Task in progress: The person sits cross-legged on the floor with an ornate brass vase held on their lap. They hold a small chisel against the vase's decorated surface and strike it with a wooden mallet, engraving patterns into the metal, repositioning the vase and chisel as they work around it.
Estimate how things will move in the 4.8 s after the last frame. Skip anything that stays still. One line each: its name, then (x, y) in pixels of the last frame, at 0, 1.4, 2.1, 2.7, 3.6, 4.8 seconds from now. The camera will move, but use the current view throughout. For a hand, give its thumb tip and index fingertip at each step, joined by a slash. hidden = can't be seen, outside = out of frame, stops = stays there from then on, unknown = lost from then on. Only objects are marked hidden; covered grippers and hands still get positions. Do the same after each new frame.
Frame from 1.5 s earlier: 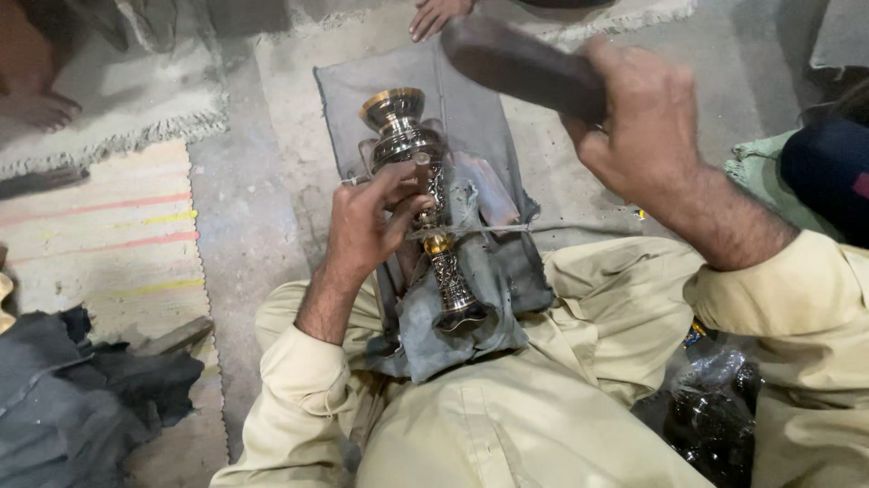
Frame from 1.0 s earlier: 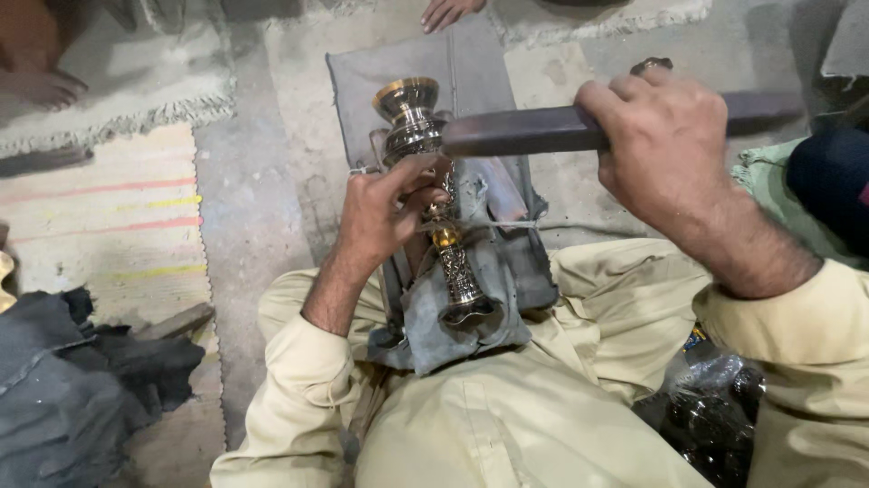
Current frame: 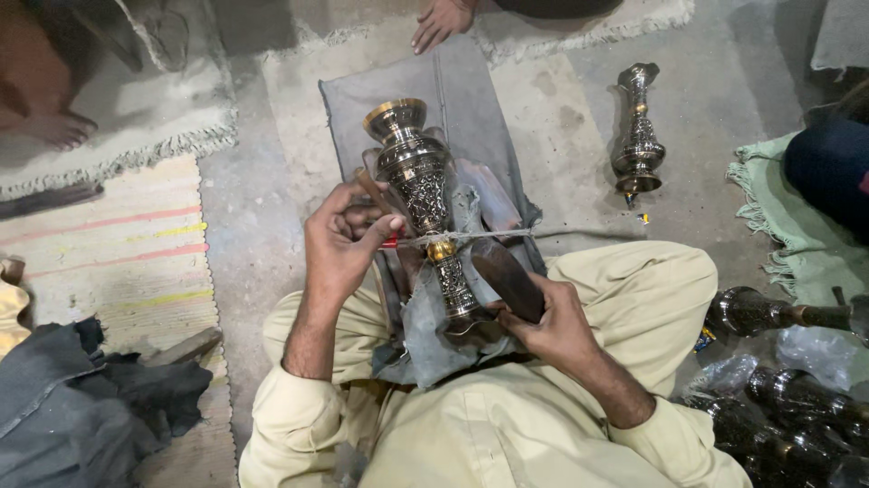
dark wooden mallet: (523, 294) (619, 225) (592, 229) (602, 201) (600, 193) (621, 178)
small chisel: (377, 201) (476, 211) (462, 198) stops
left hand: (394, 218)/(382, 188) (461, 224)/(482, 194) (460, 217)/(466, 185) (462, 218)/(465, 186) (455, 217)/(463, 181) (452, 217)/(472, 186)
right hand: (502, 316)/(496, 284) (594, 242)/(613, 207) (574, 246)/(598, 230) (601, 209)/(602, 176) (605, 200)/(603, 169) (612, 202)/(614, 171)

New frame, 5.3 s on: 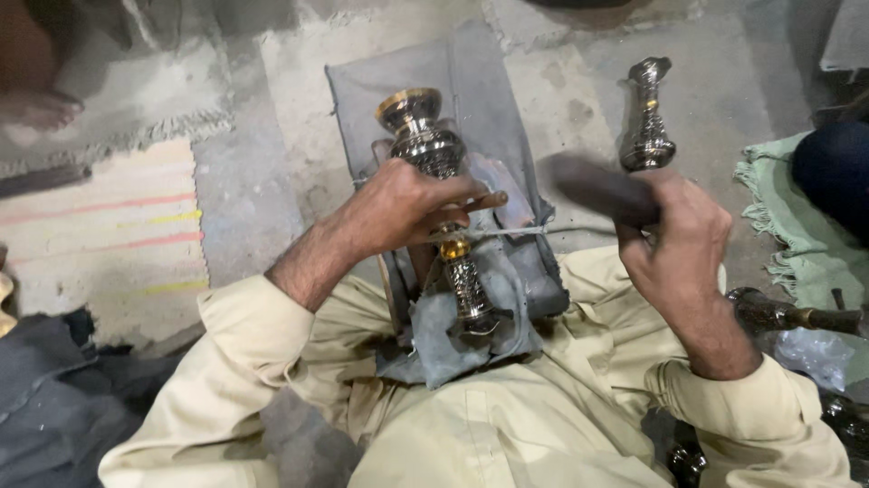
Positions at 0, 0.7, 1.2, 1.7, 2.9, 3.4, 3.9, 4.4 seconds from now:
dark wooden mallet: (625, 198) (580, 272) (521, 287) (544, 272) (604, 49) (573, 54) (545, 61) (575, 53)
small chisel: (470, 207) (383, 224) (403, 232) (390, 201) (413, 200) (414, 199) (418, 197) (419, 190)
left hand: (466, 221)/(480, 191) (402, 230)/(393, 214) (420, 247)/(408, 221) (407, 210)/(385, 184) (437, 194)/(415, 185) (437, 194)/(416, 181) stops
right hand: (619, 212)/(632, 178) (558, 279)/(560, 267) (514, 313)/(514, 281) (517, 307)/(519, 265) (526, 89)/(513, 69) (531, 73)/(517, 56) (539, 65)/(534, 58) (541, 72)/(522, 44)

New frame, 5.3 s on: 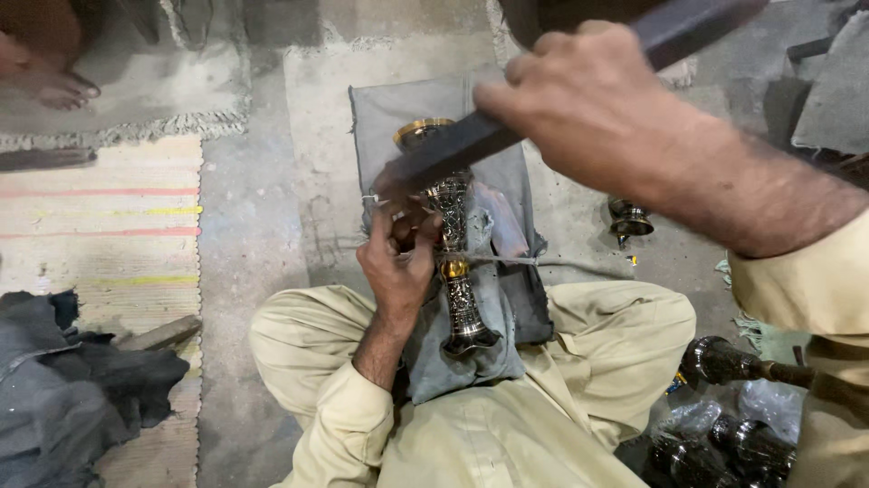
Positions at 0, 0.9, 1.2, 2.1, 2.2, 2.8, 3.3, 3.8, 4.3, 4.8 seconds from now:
dark wooden mallet: (570, 92) (585, 105) (588, 92) (583, 94) (597, 97) (591, 91) (604, 116) (564, 225) (530, 272) (537, 158)
small chisel: (407, 221) (414, 203) (414, 198) (418, 195) (416, 197) (412, 200) (383, 185) (391, 166) (389, 162) (390, 190)
left hand: (432, 215)/(411, 201) (431, 208)/(421, 181) (430, 204)/(415, 180) (435, 204)/(416, 177) (432, 205)/(413, 178) (427, 201)/(414, 177) (405, 195)/(389, 172) (408, 185)/(396, 152) (409, 173)/(390, 146) (414, 183)/(386, 162)
right hand: (519, 98)/(506, 90) (571, 126)/(543, 92) (572, 103)/(542, 84) (565, 98)/(545, 81) (561, 108)/(541, 82) (568, 99)/(551, 82) (564, 134)/(558, 110) (548, 237)/(535, 228) (511, 282)/(503, 273) (531, 168)/(528, 143)

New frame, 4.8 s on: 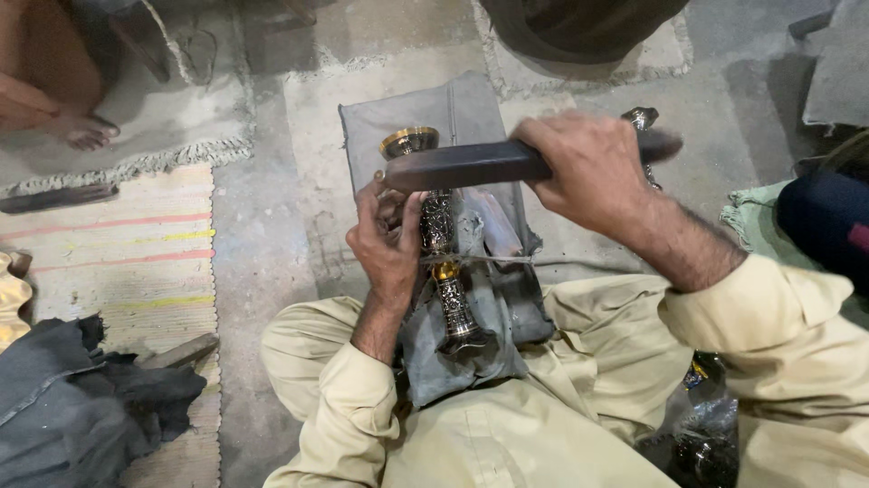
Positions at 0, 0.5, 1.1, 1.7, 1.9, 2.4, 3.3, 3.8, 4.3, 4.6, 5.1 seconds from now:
dark wooden mallet: (536, 159) (551, 116) (568, 102) (569, 98) (548, 92) (570, 98) (565, 88) (546, 78) (562, 79) (585, 92) (620, 85)
small chisel: (394, 201) (409, 207) (404, 200) (403, 201) (405, 199) (402, 200) (405, 193) stops
left hand: (417, 192)/(388, 174) (434, 197)/(414, 186) (429, 195)/(406, 178) (425, 197)/(402, 179) (426, 193)/(403, 173) (422, 197)/(401, 183) (425, 192)/(403, 170) stops
right hand: (532, 169)/(526, 144) (529, 127)/(516, 111) (530, 108)/(523, 89) (538, 97)/(534, 89) (545, 92)/(538, 78) (543, 105)/(531, 84) (547, 84)/(535, 73) (562, 95)/(541, 71) (566, 94)/(554, 70) (557, 107)/(543, 83) (578, 109)/(565, 90)

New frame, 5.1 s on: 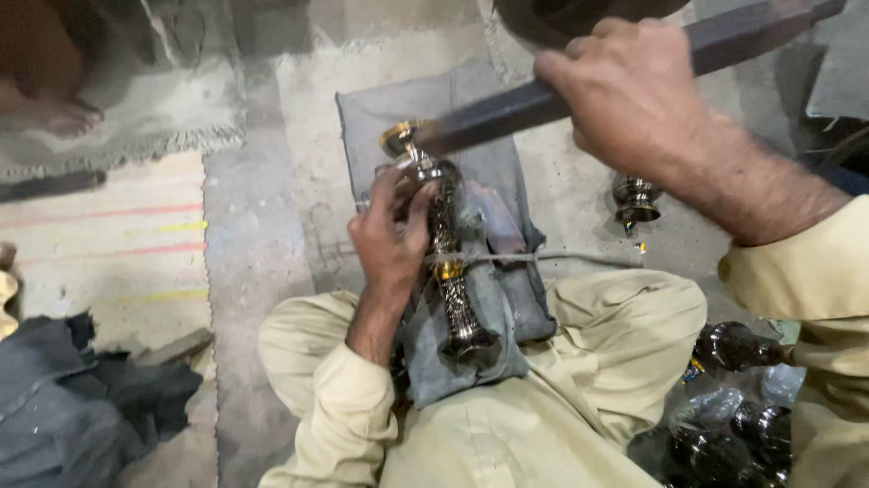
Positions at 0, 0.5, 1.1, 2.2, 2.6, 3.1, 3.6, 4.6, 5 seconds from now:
dark wooden mallet: (625, 75) (532, 81) (553, 70) (574, 73) (574, 59) (546, 63) (568, 56) (558, 62) (565, 58)
left hand: (427, 185)/(406, 162) (421, 190)/(395, 177) (425, 185)/(404, 170) (426, 188)/(403, 165) (415, 191)/(390, 168) (416, 188)/(396, 167) stops
right hand: (581, 99)/(568, 79) (516, 88)/(513, 68) (531, 64)/(518, 59) (539, 74)/(528, 61) (527, 63)/(527, 56) (522, 57)/(511, 55) (533, 60)/(516, 53) (556, 71)/(544, 56) (528, 50)/(512, 38)

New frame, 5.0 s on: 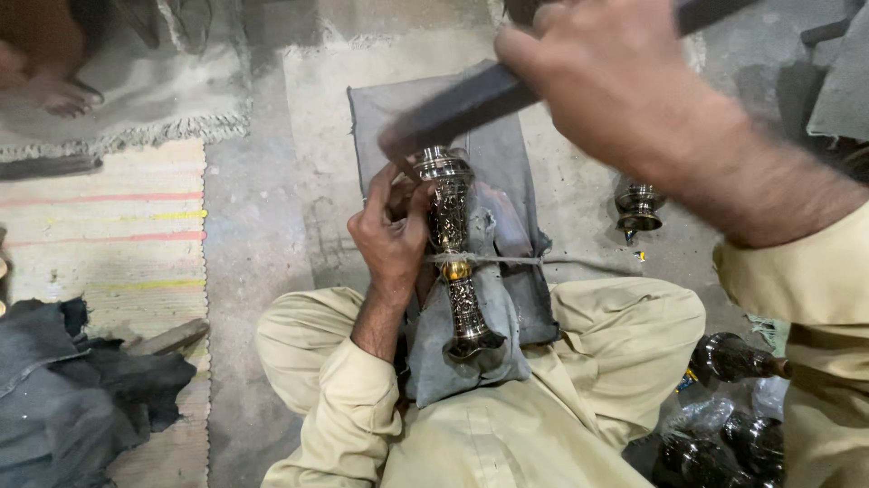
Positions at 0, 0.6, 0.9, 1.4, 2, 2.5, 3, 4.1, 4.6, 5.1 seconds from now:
dark wooden mallet: (577, 64) (558, 228) (541, 288) (488, 366) (566, 242) (545, 150) (570, 124) (575, 122) (571, 122) (564, 106)
small chisel: (409, 176) (373, 211) (401, 230) (440, 293) (418, 206) (419, 215) (419, 217) (422, 213) (427, 208) (429, 206)
left hand: (422, 186)/(399, 159) (394, 221)/(376, 192) (418, 244)/(407, 214) (460, 301)/(443, 275) (427, 216)/(413, 184) (434, 222)/(415, 196) (431, 227)/(416, 196) (431, 223)/(413, 194) (439, 219)/(422, 193) (438, 217)/(422, 188)
right hand: (541, 53)/(525, 41) (545, 267)/(547, 243) (513, 332)/(523, 304) (499, 361)/(497, 341) (544, 267)/(541, 249) (546, 161)/(538, 139) (570, 134)/(552, 112) (563, 134)/(546, 108) (565, 126)/(552, 104) (579, 118)/(568, 97)

